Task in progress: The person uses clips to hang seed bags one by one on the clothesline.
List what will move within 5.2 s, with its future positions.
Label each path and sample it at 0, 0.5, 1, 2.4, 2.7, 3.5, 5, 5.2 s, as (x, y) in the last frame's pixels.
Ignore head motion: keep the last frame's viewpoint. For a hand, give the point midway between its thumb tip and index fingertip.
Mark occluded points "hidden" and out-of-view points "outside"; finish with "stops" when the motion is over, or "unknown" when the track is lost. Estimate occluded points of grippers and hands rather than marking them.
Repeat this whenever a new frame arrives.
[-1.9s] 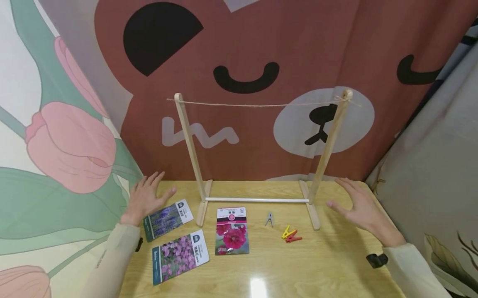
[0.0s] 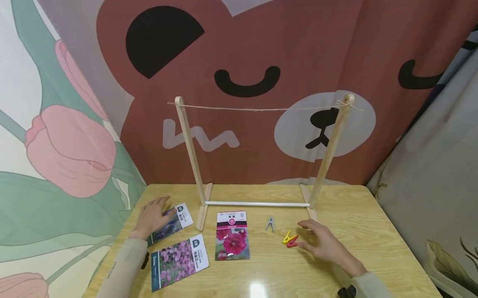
lavender seed packet: (169, 223) (169, 223) (170, 224) (169, 225) (167, 224) (166, 218) (184, 198) (186, 195)
red clothespin: (293, 243) (293, 243) (293, 242) (294, 240) (292, 235) (284, 222) (267, 188) (264, 185)
left hand: (174, 204) (175, 212) (174, 215) (169, 210) (167, 208) (165, 200) (173, 190) (174, 187)
right hand: (300, 235) (298, 238) (299, 239) (300, 237) (297, 233) (287, 220) (271, 187) (267, 184)

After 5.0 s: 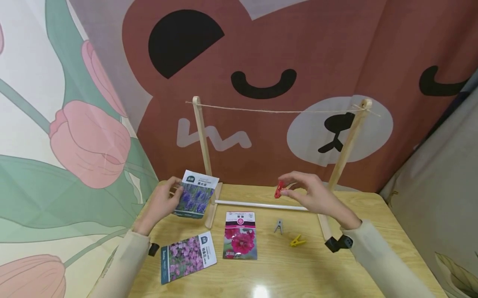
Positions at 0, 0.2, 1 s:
lavender seed packet: (196, 195) (198, 192) (205, 181)
red clothespin: (279, 190) (276, 186) (269, 166)
left hand: (185, 187) (186, 183) (191, 174)
right hand: (282, 188) (279, 185) (271, 165)

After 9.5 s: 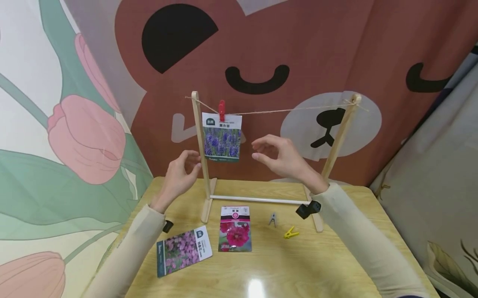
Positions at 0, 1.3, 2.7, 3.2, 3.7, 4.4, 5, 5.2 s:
left hand: (202, 160) (202, 195) (199, 227) (198, 238) (197, 244) (196, 243) (194, 236) (195, 235)
right hand: (254, 152) (279, 182) (288, 213) (291, 224) (294, 231) (297, 236) (295, 230) (296, 226)

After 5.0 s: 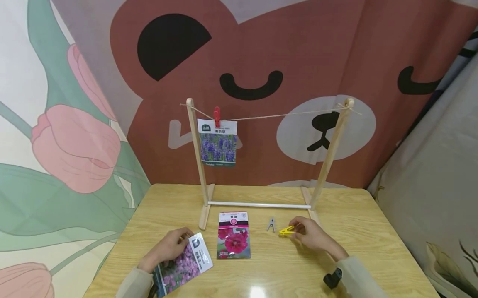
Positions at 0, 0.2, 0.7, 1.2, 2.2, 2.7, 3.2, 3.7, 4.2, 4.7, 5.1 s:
pink cosmos seed packet: (183, 264) (183, 264) (184, 258) (187, 249) (213, 224) (220, 213) (233, 203) (240, 193) (244, 184) (245, 174) (246, 168)
yellow clothespin: (287, 231) (288, 229) (287, 223) (284, 217) (281, 202) (283, 187) (284, 176) (285, 165) (284, 153) (283, 147) (283, 139)
left hand: (193, 240) (194, 239) (193, 233) (195, 229) (209, 209) (215, 201) (222, 192) (228, 185) (230, 174) (230, 166) (232, 159)
right hand: (293, 232) (294, 229) (293, 222) (290, 218) (287, 201) (289, 186) (290, 175) (291, 166) (289, 152) (289, 145) (289, 136)

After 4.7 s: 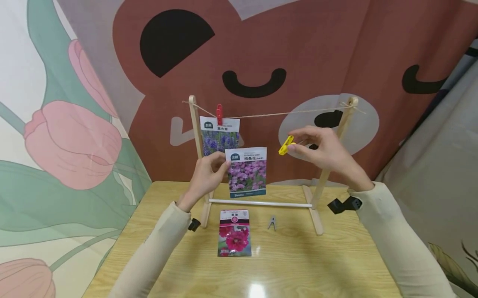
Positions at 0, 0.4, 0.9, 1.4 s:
pink cosmos seed packet: (247, 172) (249, 166) (251, 163) (253, 161)
yellow clothespin: (286, 146) (286, 137) (284, 129) (282, 125)
left hand: (232, 163) (235, 157) (237, 153) (240, 150)
right hand: (292, 143) (292, 134) (289, 125) (286, 121)

